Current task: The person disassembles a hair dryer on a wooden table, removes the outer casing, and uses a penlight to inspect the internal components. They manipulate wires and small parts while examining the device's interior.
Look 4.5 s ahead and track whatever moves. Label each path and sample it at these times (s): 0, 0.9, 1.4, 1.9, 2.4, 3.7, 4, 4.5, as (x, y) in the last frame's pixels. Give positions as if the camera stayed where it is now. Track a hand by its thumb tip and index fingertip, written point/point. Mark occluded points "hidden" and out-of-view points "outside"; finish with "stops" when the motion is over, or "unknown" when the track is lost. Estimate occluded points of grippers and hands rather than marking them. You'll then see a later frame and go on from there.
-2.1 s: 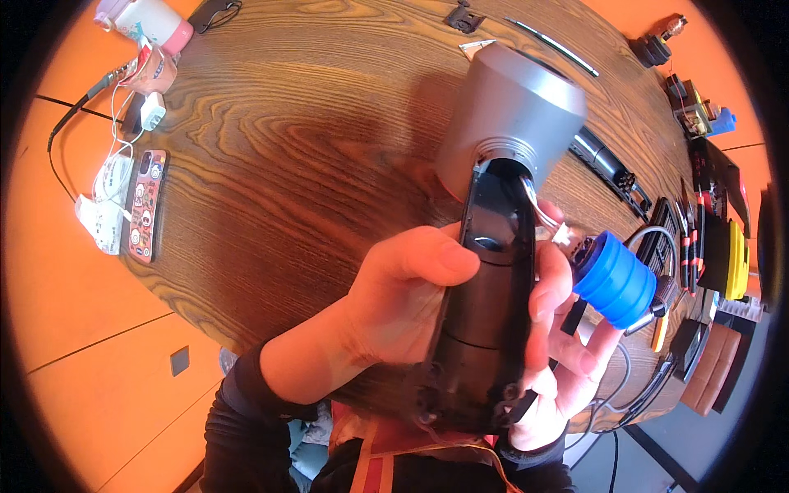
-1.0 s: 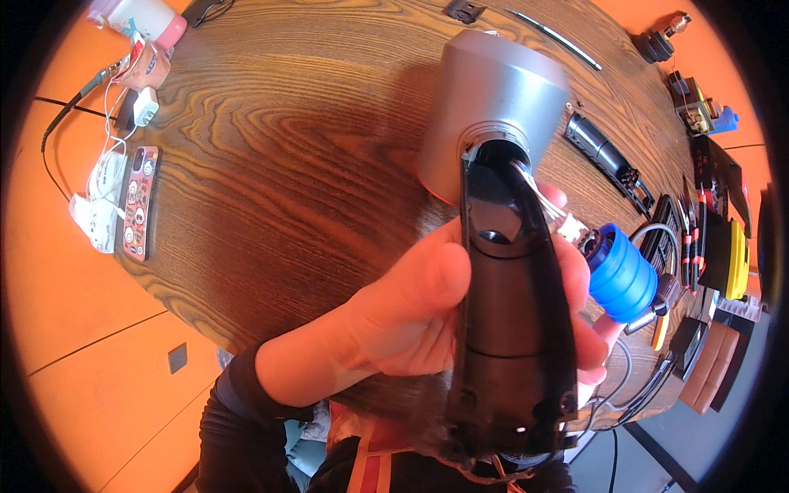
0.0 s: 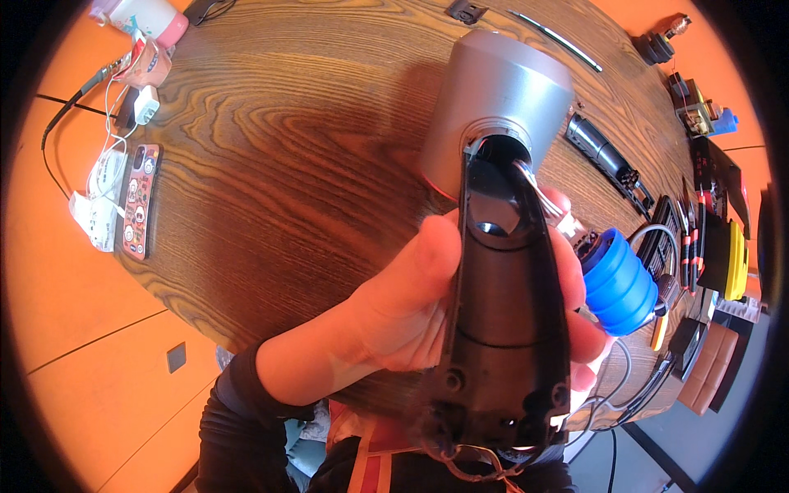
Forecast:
grey and pink hair dryer: (498, 175) (506, 153) (523, 138) (547, 146) (565, 174) (474, 104) (405, 75) (421, 54)
blue cylindrical motor: (615, 282) (630, 253) (627, 279) (543, 371) (535, 356) (480, 198) (449, 155) (454, 182)
black ribbed handle cover: (605, 158) (605, 158) (605, 158) (605, 158) (605, 158) (605, 158) (653, 187) (699, 182)
left hand: (408, 227)/(557, 198) (522, 224)/(554, 197) (558, 322)/(565, 203) (524, 408)/(543, 198) (542, 393)/(560, 213) (494, 205)/(505, 147) (454, 166)/(453, 102) (465, 210)/(458, 99)
right hand: (595, 308)/(533, 255) (631, 293)/(569, 234) (634, 322)/(599, 241) (542, 392)/(600, 345) (541, 382)/(577, 348) (565, 255)/(583, 205) (638, 210)/(645, 190) (646, 221)/(648, 216)

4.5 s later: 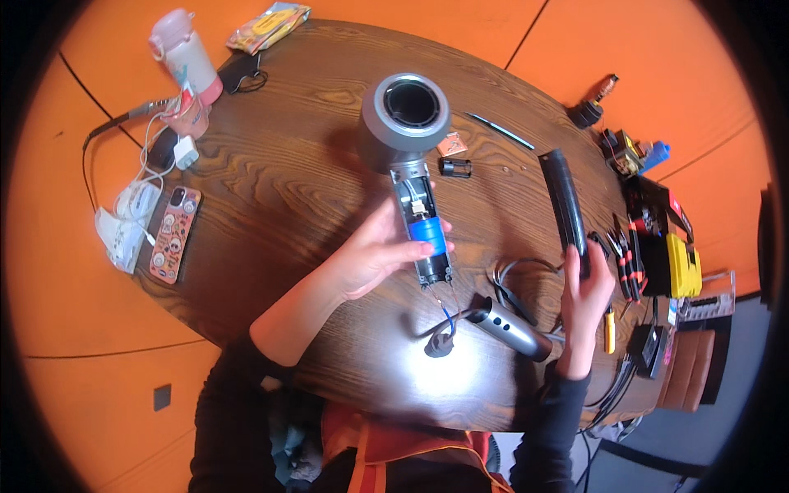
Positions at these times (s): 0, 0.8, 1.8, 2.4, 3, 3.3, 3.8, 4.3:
grey and pink hair dryer: (408, 158) (401, 157) (347, 146) (319, 144) (318, 144) (339, 141) (370, 147) (385, 150)
blue cylindrical motor: (427, 237) (431, 239) (401, 193) (380, 176) (382, 180) (400, 197) (417, 218) (421, 225)
black ribbed handle cover: (565, 207) (452, 298) (560, 275) (546, 240) (552, 241) (505, 233) (577, 227) (455, 223)
grey power cord with ribbed strain relief: (440, 344) (440, 344) (444, 318) (488, 299) (480, 296) (465, 287) (454, 349) (454, 349)
left hand: (434, 250)/(428, 185) (434, 258)/(431, 185) (403, 196)/(393, 148) (379, 177)/(367, 134) (384, 182)/(367, 127) (403, 202)/(383, 137) (429, 229)/(401, 157) (437, 234)/(394, 156)
right hand: (568, 249)/(570, 246) (490, 357)/(457, 317) (473, 311)/(490, 300) (504, 294)/(497, 279) (493, 291)/(496, 275) (467, 282)/(470, 271) (519, 279)/(542, 251) (457, 276)/(492, 233)

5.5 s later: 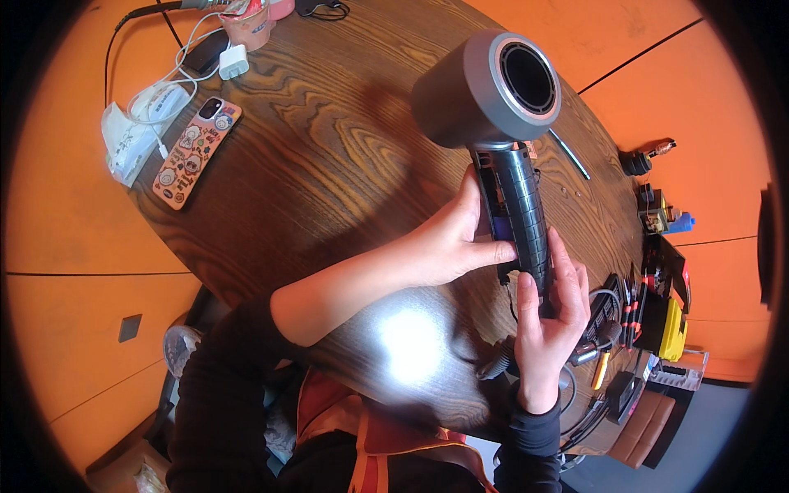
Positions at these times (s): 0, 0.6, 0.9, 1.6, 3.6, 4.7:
grey and pink hair dryer: (493, 136) (490, 139) (490, 139) (477, 142) (457, 140) (513, 111)
black ribbed handle cover: (521, 222) (513, 222) (511, 222) (505, 214) (489, 219) (526, 276)
left hand: (515, 255)/(497, 155) (502, 265)/(492, 159) (500, 270)/(497, 155) (523, 233)/(495, 164) (485, 171)/(492, 175) (490, 162)/(507, 134)
right hand: (520, 279)/(553, 232) (510, 278)/(542, 235) (506, 281)/(541, 233) (507, 279)/(535, 227) unknown

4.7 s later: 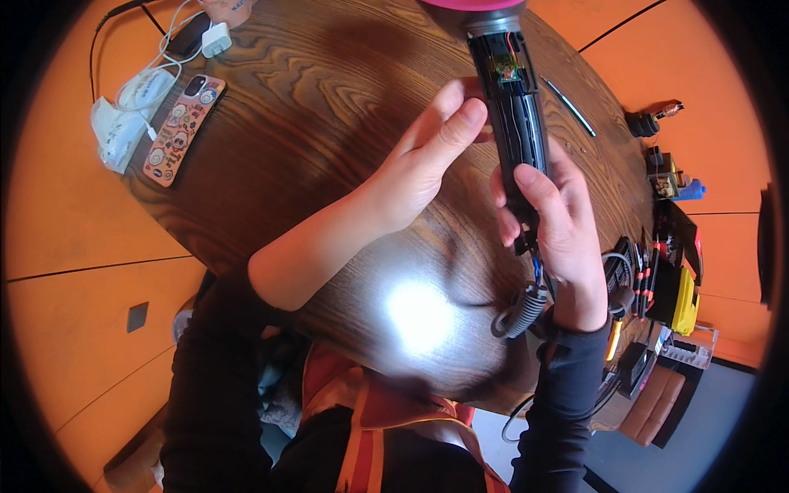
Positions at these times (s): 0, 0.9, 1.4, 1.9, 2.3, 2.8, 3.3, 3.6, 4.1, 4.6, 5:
grey and pink hair dryer: (499, 49) (397, 57) (402, 55) (398, 51) (388, 42) (388, 44) (422, 56) (415, 55) (386, 43) (387, 43) (405, 49)
black ribbed handle cover: (528, 228) (494, 189) (497, 191) (504, 190) (506, 185) (508, 191) (504, 190) (501, 189) (498, 189) (501, 188) (497, 205)
grey power cord with ribbed strain relief: (525, 311) (554, 262) (561, 254) (561, 253) (555, 243) (547, 258) (506, 297) (506, 297) (542, 246) (516, 270) (527, 276)
left hand: (477, 100)/(497, 76) (443, 73)/(456, 78) (448, 76)/(462, 81) (453, 83)/(471, 72) (462, 87)/(469, 75) (460, 98)/(462, 53) (490, 141)/(472, 64) (495, 143)/(469, 63) (463, 107)/(456, 59) (471, 115)/(459, 74) (477, 122)/(462, 76)
right hand: (518, 165)/(502, 154) (527, 258)/(579, 227) (555, 256)/(561, 229) (567, 255)/(557, 239) (557, 247)/(556, 230) (526, 259)/(576, 209) (494, 206)/(514, 171) (500, 192)/(511, 166) (511, 234)/(540, 213) (506, 205)/(526, 197) (517, 202)/(525, 208)

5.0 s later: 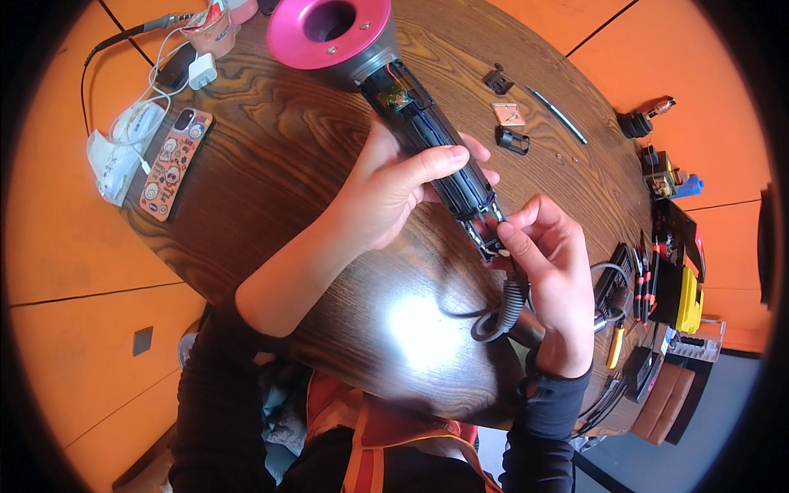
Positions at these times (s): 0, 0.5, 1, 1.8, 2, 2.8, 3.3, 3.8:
grey and pink hair dryer: (380, 76) (388, 82) (387, 81) (386, 82) (364, 78) (353, 85) stops
black ribbed handle cover: (481, 229) (477, 232) (481, 228) (488, 233) (489, 213) (497, 213) (492, 209) (490, 212)
grey power cord with ribbed strain relief: (512, 302) (510, 298) (510, 295) (510, 303) (517, 270) (550, 256) (550, 247) (546, 241)
left hand: (455, 147)/(440, 98) (457, 153)/(438, 105) (469, 183)/(435, 97) (474, 189)/(438, 102) (465, 170)/(429, 95) stops
right hand: (503, 224)/(512, 230) (495, 221)/(505, 226) (500, 212)/(506, 223) (492, 229)/(503, 211) (489, 273)/(527, 204) (514, 222)/(526, 226) (517, 210)/(523, 210) (512, 204)/(521, 198)

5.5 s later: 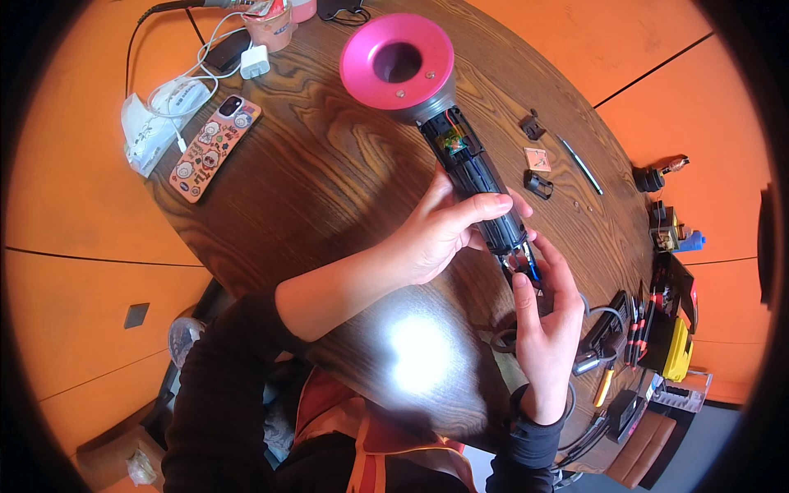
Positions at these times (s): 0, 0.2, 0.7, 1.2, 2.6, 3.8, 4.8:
grey and pink hair dryer: (438, 118) (440, 118) (447, 123) (458, 129) (459, 135) (433, 116) (439, 120)
black ribbed handle cover: (518, 264) (519, 264) hidden hidden (515, 281) (515, 254) (508, 253)
grey power cord with ribbed strain relief: (508, 335) (505, 336) (505, 337) (500, 342) (517, 341) (526, 307) (501, 333)
left hand: (502, 198)/(486, 153) (502, 198)/(486, 154) (511, 211)/(498, 148) (516, 216)/(499, 155) (495, 190)/(504, 195) (493, 192)/(493, 176) (501, 207)/(493, 174)
right hand: (514, 277)/(537, 235) (512, 276)/(537, 236) (509, 261)/(542, 219) (497, 254)/(524, 215) (511, 258)/(513, 228) (498, 297)/(553, 222) (540, 271)/(532, 228)

